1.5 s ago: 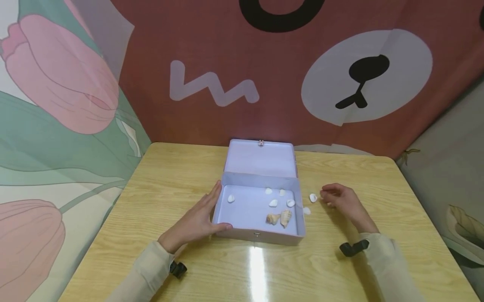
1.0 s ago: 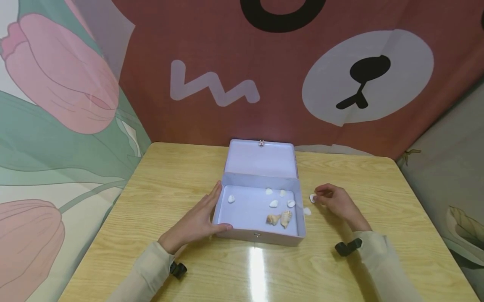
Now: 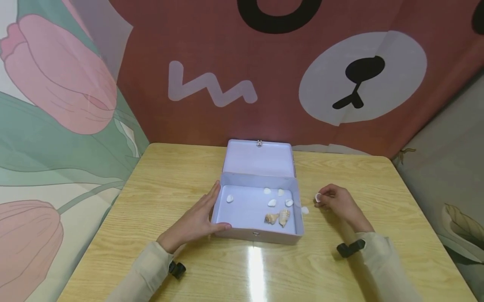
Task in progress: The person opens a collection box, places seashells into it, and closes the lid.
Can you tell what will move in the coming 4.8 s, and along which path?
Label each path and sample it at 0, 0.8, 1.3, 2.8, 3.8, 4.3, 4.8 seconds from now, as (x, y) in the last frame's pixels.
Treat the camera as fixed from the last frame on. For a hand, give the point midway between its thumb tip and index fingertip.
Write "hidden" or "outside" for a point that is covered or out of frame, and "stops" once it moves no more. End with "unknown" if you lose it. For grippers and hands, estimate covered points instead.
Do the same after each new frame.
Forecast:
small white seashell: (318, 198) (318, 190) (307, 185) (267, 211) stops
right hand: (320, 197) (320, 187) (310, 183) (291, 187) (309, 185) (314, 191) (313, 196)

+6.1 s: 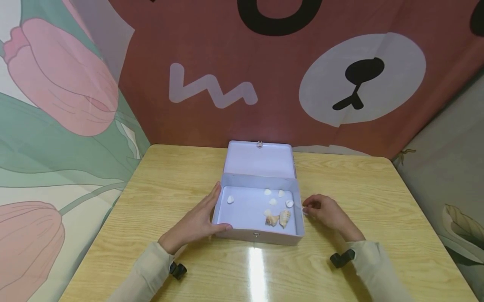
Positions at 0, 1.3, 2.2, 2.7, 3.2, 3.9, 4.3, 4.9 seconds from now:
small white seashell: (306, 210) (314, 201) (312, 184) (299, 183) (286, 187) (275, 208) stops
right hand: (306, 208) (313, 203) (314, 182) (300, 181) (286, 188) (292, 184) (300, 179) (298, 176)

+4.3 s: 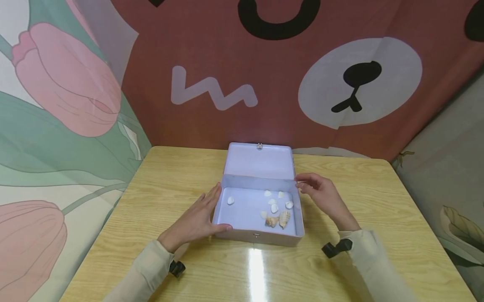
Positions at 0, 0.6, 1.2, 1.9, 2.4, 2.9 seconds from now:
left hand: (228, 207) (225, 199) (224, 173) (226, 170) stops
right hand: (299, 180) (298, 177) (296, 175) (295, 171) stops

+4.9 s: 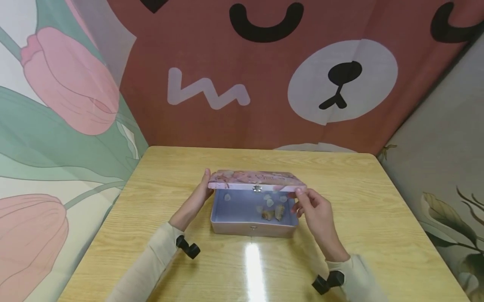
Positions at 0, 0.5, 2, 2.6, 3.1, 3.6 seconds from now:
pink tin box with hinged lid: (256, 203) (256, 202) (256, 196) stops
left hand: (217, 169) (218, 175) (219, 182) stops
right hand: (298, 192) (276, 206) (254, 230) stops

